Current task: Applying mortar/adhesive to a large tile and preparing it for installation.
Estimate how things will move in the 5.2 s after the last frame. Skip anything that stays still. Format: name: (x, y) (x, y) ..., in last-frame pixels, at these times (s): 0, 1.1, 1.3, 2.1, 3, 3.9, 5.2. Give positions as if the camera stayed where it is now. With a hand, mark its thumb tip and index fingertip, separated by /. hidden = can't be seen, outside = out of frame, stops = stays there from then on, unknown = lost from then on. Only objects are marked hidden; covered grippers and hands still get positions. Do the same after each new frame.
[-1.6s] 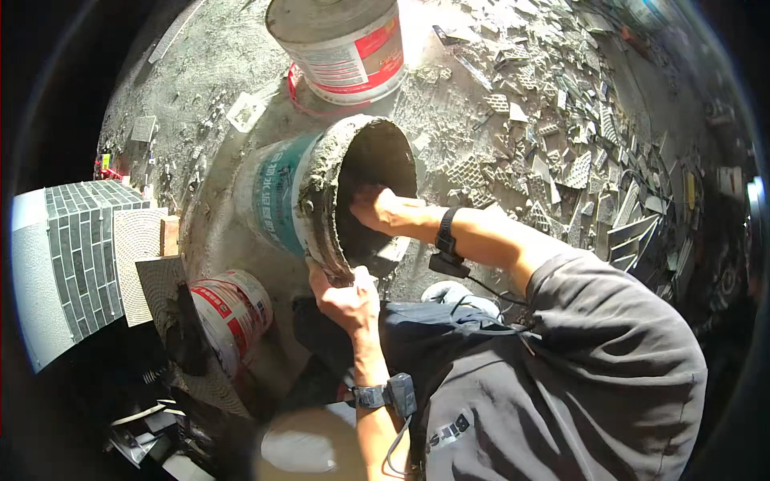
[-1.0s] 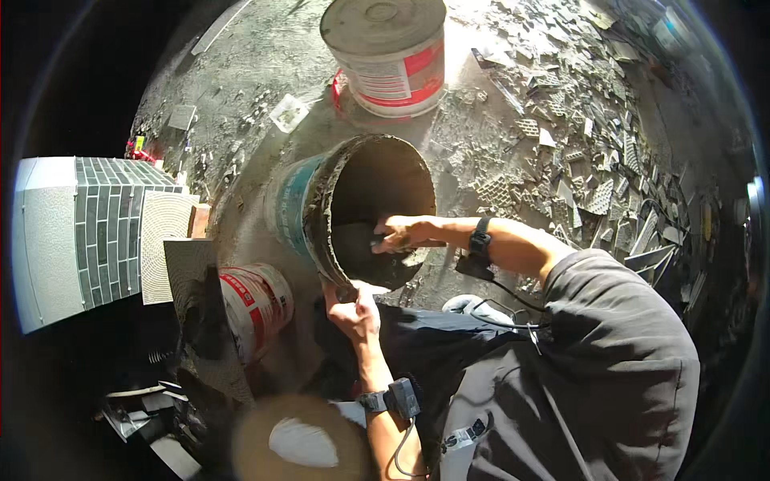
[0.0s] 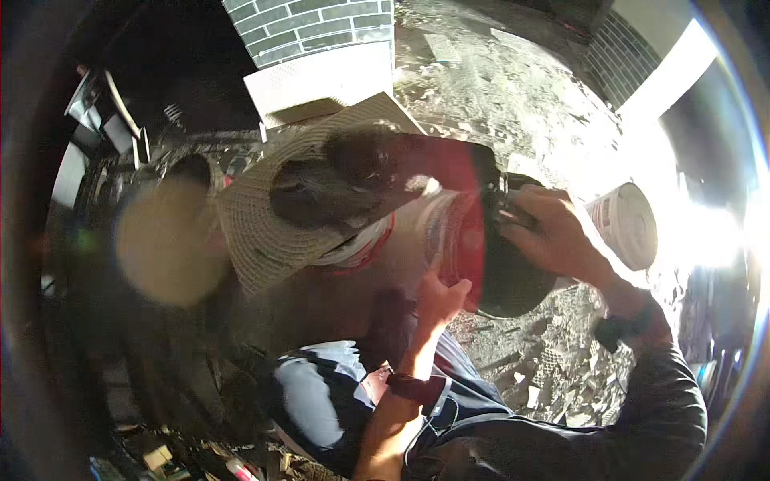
white and teal mortar bucket: (481, 250) (528, 275) (522, 279) (519, 253) (515, 239) stops
metal trowel with wooden handle: (439, 168) hidden hidden (558, 300) (266, 256) (407, 292) (445, 323)
left hand: (466, 280)/(454, 256) (520, 317)/(515, 287) (514, 318)/(506, 291) (496, 286)/(490, 280) (231, 264)/(238, 267) (243, 326)/(250, 325) (240, 389)/(246, 398)
right hand: (511, 223)/(513, 206) (547, 299)/(548, 295) (511, 298)/(509, 300) (553, 335)/(549, 343) (352, 290)/(350, 268) (433, 311)/(430, 301) (481, 337)/(489, 336)

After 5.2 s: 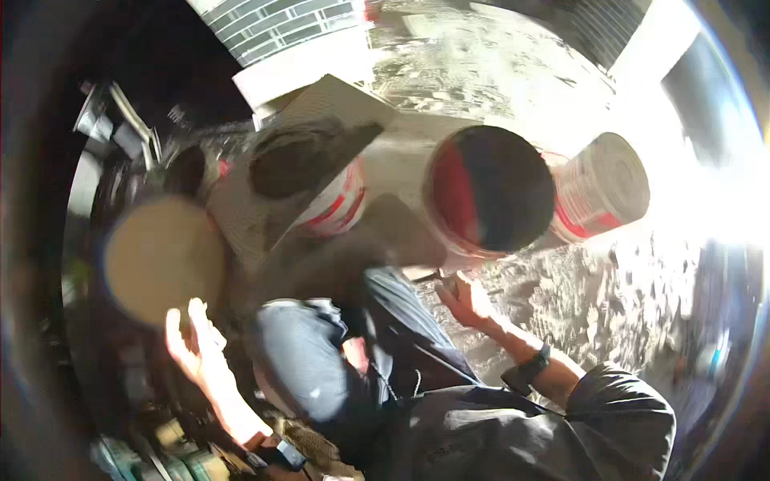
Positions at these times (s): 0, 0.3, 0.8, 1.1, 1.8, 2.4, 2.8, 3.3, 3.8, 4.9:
white and teal mortar bucket: (487, 196) (487, 196) (487, 214) (493, 221) (503, 235) (484, 192) (518, 203) (518, 203) (518, 203) (530, 249)
metal trowel with wooden handle: (403, 274) (534, 260) (570, 236) (543, 213) (461, 248) (525, 226) (448, 157) (311, 221) (441, 258) (521, 279)
left hand: (192, 302)/(198, 313) (422, 217)/(412, 192) (440, 200)/(426, 176) (483, 194)/(465, 157) (486, 224)/(484, 185) (426, 186)/(410, 186) (463, 224)/(453, 223) (328, 305)/(323, 296) (390, 251)/(399, 244) (507, 258)/(498, 231)
right hand: (440, 289)/(451, 290) (526, 316)/(532, 314) (572, 290)/(576, 283) (517, 214)/(524, 212) (454, 257)/(454, 259) (535, 267)/(532, 283) (494, 236)/(489, 231) (352, 238)/(345, 217) (466, 306)/(473, 285) (514, 300)/(520, 306)

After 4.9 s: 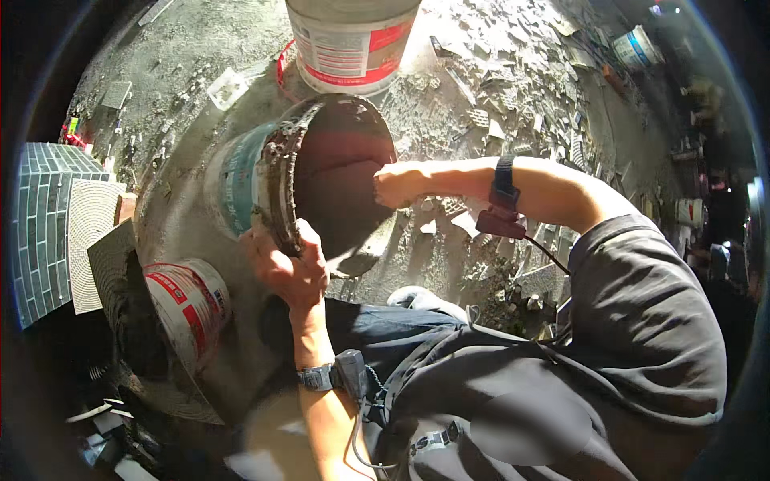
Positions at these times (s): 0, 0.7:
white and teal mortar bucket: (307, 183) (279, 176)
metal trowel with wooden handle: (351, 192) (290, 130)
left hand: (284, 241)/(249, 235) (204, 189)/(202, 185)
right hand: (369, 213)/(381, 209) (348, 156)/(349, 143)

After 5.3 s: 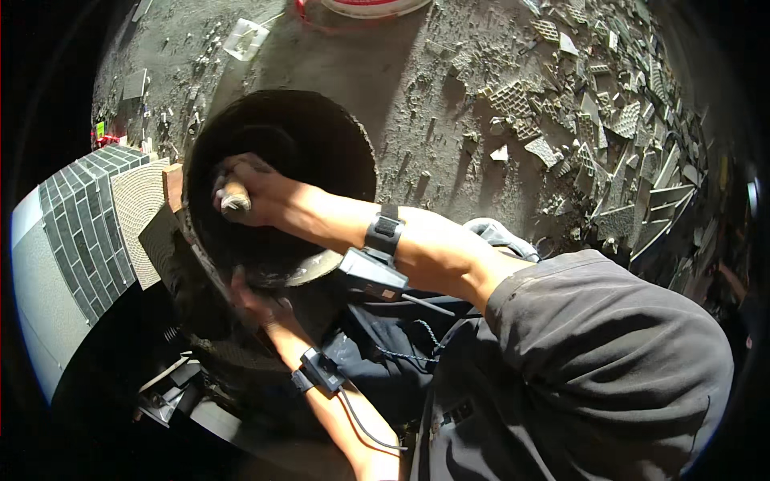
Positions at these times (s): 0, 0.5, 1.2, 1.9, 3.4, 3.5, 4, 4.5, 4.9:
white and teal mortar bucket: (279, 186) (242, 171) (214, 138) (214, 138) (340, 99) (280, 169) (325, 119) (291, 173) (309, 141)
metal trowel with wooden handle: (229, 195) (252, 187) (160, 258) (281, 196) (305, 84) (304, 191) (358, 135) (330, 143) (353, 138)
left hand: (240, 272)/(235, 256) (223, 245)/(233, 230) (245, 387)/(241, 380) (230, 409)/(227, 397) (270, 219)/(242, 206) (261, 253)/(242, 250) (283, 204)/(254, 185) (277, 241)/(235, 231) (284, 219)/(242, 215)
right hand: (228, 161)/(222, 161) (301, 239)/(300, 219) (225, 256)/(201, 246) (330, 201)/(326, 189) (334, 124)/(323, 120) (332, 185)/(320, 190) (379, 151)/(379, 149) (329, 170)/(332, 166) (347, 153)/(345, 147)

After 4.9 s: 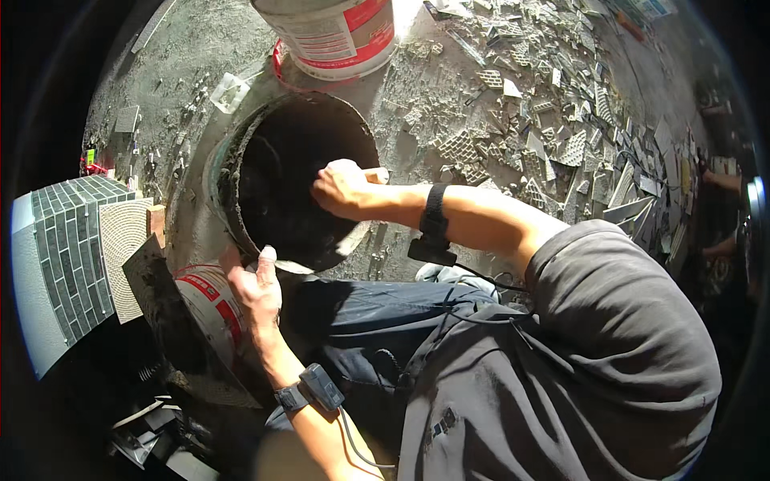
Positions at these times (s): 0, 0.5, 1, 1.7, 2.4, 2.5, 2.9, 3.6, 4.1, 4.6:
white and teal mortar bucket: (294, 180) (294, 197) (277, 175) (261, 130) stops
metal trowel with wooden handle: (331, 183) (316, 233) (279, 184) (194, 247) (280, 256) (255, 251) (185, 248) (218, 314) (261, 386) (267, 324)
left hand: (268, 244)/(233, 238) (296, 270)/(262, 253) (264, 257)/(244, 255) (276, 322)/(276, 314) (264, 318)/(266, 312) (267, 313)/(266, 307) (266, 373)/(263, 366) (281, 390)/(278, 381) (284, 392)/(280, 383) (256, 380)/(253, 371)
right hand: (325, 195)/(323, 190) (318, 250)/(318, 244) (328, 193)/(352, 194) (268, 272)/(244, 254) (331, 259)/(315, 244) (312, 264)/(299, 243) (216, 245)/(233, 242) (250, 306)/(256, 293) (281, 363)/(274, 357) (298, 300)/(301, 283)

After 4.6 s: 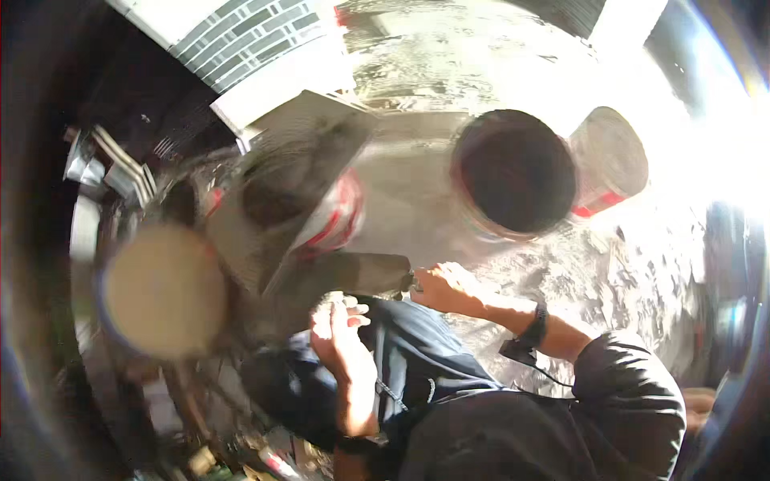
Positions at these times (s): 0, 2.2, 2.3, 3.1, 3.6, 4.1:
white and teal mortar bucket: (511, 176) (451, 240) (479, 251) (511, 257) (485, 251) (478, 213)
metal trowel with wooden handle: (367, 274) (453, 236) (477, 261) (568, 221) (605, 177) (343, 162)
left hand: (339, 302)/(340, 293) (389, 257)/(380, 232) (423, 269)/(411, 233) (492, 289)/(487, 257) (518, 234)/(499, 220) (379, 320)/(364, 295)
right hand: (415, 290)/(427, 283) (455, 249)/(452, 230) (487, 264)/(482, 273) (612, 260)/(612, 249) (634, 235)/(632, 230) (426, 222)/(416, 201)

